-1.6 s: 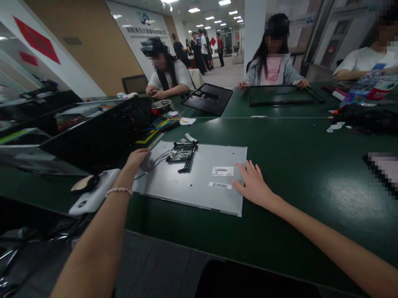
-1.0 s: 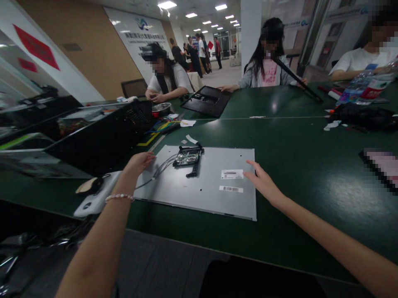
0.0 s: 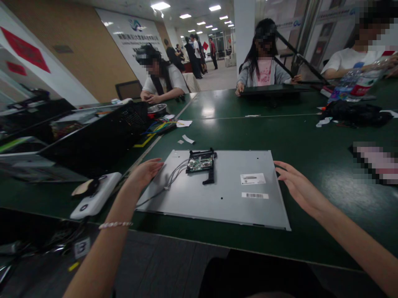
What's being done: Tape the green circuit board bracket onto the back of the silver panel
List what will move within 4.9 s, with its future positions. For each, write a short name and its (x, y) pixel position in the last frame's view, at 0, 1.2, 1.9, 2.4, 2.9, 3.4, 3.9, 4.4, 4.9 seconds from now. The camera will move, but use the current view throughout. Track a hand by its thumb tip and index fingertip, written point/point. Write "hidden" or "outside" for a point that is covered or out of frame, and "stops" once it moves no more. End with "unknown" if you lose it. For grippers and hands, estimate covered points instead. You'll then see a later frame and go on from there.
silver display panel: (218, 184) (261, 187) (277, 188) (285, 188) (280, 186) stops
green circuit board in black bracket: (201, 163) (236, 166) (248, 167) (254, 166) (254, 166) (254, 165) (268, 174) (272, 176) (272, 181)
left hand: (160, 166)/(161, 160) (193, 168)/(194, 163) (205, 170)/(206, 165) (212, 172)/(213, 166) (230, 174)/(223, 153) (244, 181)/(247, 152) (257, 190)/(260, 159) (258, 194)/(262, 161) (252, 186)/(254, 156)
right hand: (277, 176)/(273, 163) (325, 177)/(321, 166) (342, 176)/(339, 168) (351, 175)/(346, 167) (328, 176)/(330, 159) (275, 176)/(271, 149) (283, 188)/(274, 153) (288, 192)/(276, 157) (289, 192)/(278, 161)

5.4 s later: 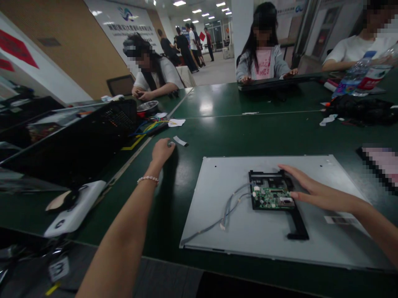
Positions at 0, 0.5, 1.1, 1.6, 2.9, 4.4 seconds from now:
short piece of white tape: (170, 143) (168, 143) (179, 158) (193, 160) (250, 178) (250, 178)
left hand: (174, 145)/(172, 141) (167, 142)/(168, 140) (177, 157)/(179, 155) (189, 158)/(191, 156) (247, 176)/(247, 174) (247, 172)/(248, 173)

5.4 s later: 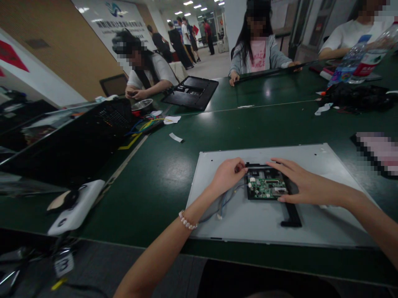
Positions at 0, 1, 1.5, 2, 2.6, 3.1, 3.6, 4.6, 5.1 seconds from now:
long strip of white tape: (176, 137) (173, 137) (202, 134) (264, 160) (272, 161) (272, 164) (272, 164) (269, 164) (268, 164)
left hand: (246, 170)/(246, 170) (183, 147)/(184, 143) (200, 137)/(206, 134) (256, 156)/(266, 150) (259, 163)/(267, 163) (256, 160)/(261, 162) (255, 164)/(262, 165) (266, 173)/(271, 166) (266, 174)/(271, 166)
right hand: (280, 199)/(268, 162) (283, 172)/(276, 151) (283, 168)/(276, 148) (284, 166)/(278, 145) (284, 164)/(276, 157) (285, 167)/(276, 161) (290, 164)/(286, 165) (282, 172)/(276, 174) (282, 176)/(272, 178)

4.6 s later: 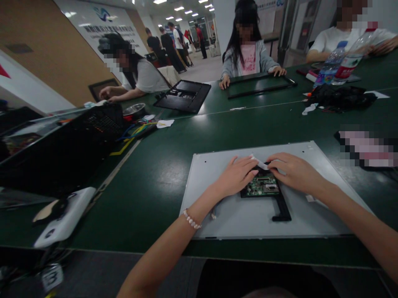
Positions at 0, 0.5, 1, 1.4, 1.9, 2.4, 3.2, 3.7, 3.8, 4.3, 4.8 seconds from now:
silver display panel: (266, 189) (266, 189) (266, 189) (266, 189) (266, 189) (266, 189) (266, 189) (266, 189) (266, 189) (260, 189) (251, 188)
green circuit board in black bracket: (260, 182) (260, 182) (260, 182) (260, 182) (260, 182) (260, 182) (260, 182) (260, 182) (260, 182) (254, 182) (246, 181)
short piece of white tape: (235, 171) (235, 171) (235, 171) (235, 171) (235, 171) (235, 171) (235, 171) (235, 171) (235, 171) (231, 171) (224, 170)
long strip of white tape: (260, 163) (259, 164) (260, 165) (261, 165) (261, 164) (260, 163) (260, 163) (260, 163) (260, 163) (257, 163) (249, 163)
left hand: (257, 172)/(262, 165) (258, 173)/(262, 165) (258, 173)/(261, 165) (257, 173)/(259, 163) (256, 171)/(256, 161) (236, 158)/(238, 149) (187, 194)/(185, 180) (188, 207)/(186, 192) (188, 207)/(186, 192) (191, 207)/(193, 198) (184, 202)/(187, 195)
right hand: (273, 170)/(268, 173) (273, 174)/(264, 176) (272, 175)/(266, 179) (272, 174)/(267, 177) (274, 170)/(266, 171) (293, 151)/(286, 150) (358, 196)/(349, 179) (366, 194)/(355, 180) (368, 193)/(357, 180) (369, 196)/(356, 183) (352, 196)/(341, 183)

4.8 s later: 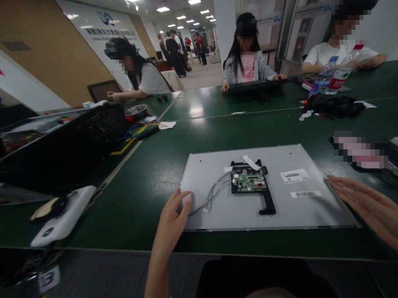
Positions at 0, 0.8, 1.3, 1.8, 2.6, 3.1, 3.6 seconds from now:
silver display panel: (254, 185) (240, 183) (231, 183) (212, 182) (184, 181) (176, 181) (176, 180)
green circuit board in black bracket: (249, 180) (234, 179) (225, 178) (206, 177) (178, 176) (170, 176) (171, 175)
short piece of white tape: (228, 169) (216, 169) (208, 168) (192, 168) (166, 168) (158, 168) (159, 168)
long strip of white tape: (251, 163) (238, 162) (230, 162) (213, 162) (187, 160) (179, 160) (180, 160)
left hand: (189, 199)/(191, 193) (177, 196)/(174, 190) (178, 197)/(172, 189) (177, 198)/(169, 189) (178, 198)/(169, 190) (178, 199)/(169, 190) (178, 197)/(172, 187)
right hand: (347, 192)/(337, 181) (318, 189)/(310, 181) (300, 191)/(295, 177) (270, 215)/(263, 181) (235, 215)/(224, 188) (224, 214)/(214, 189) (222, 215)/(216, 194)

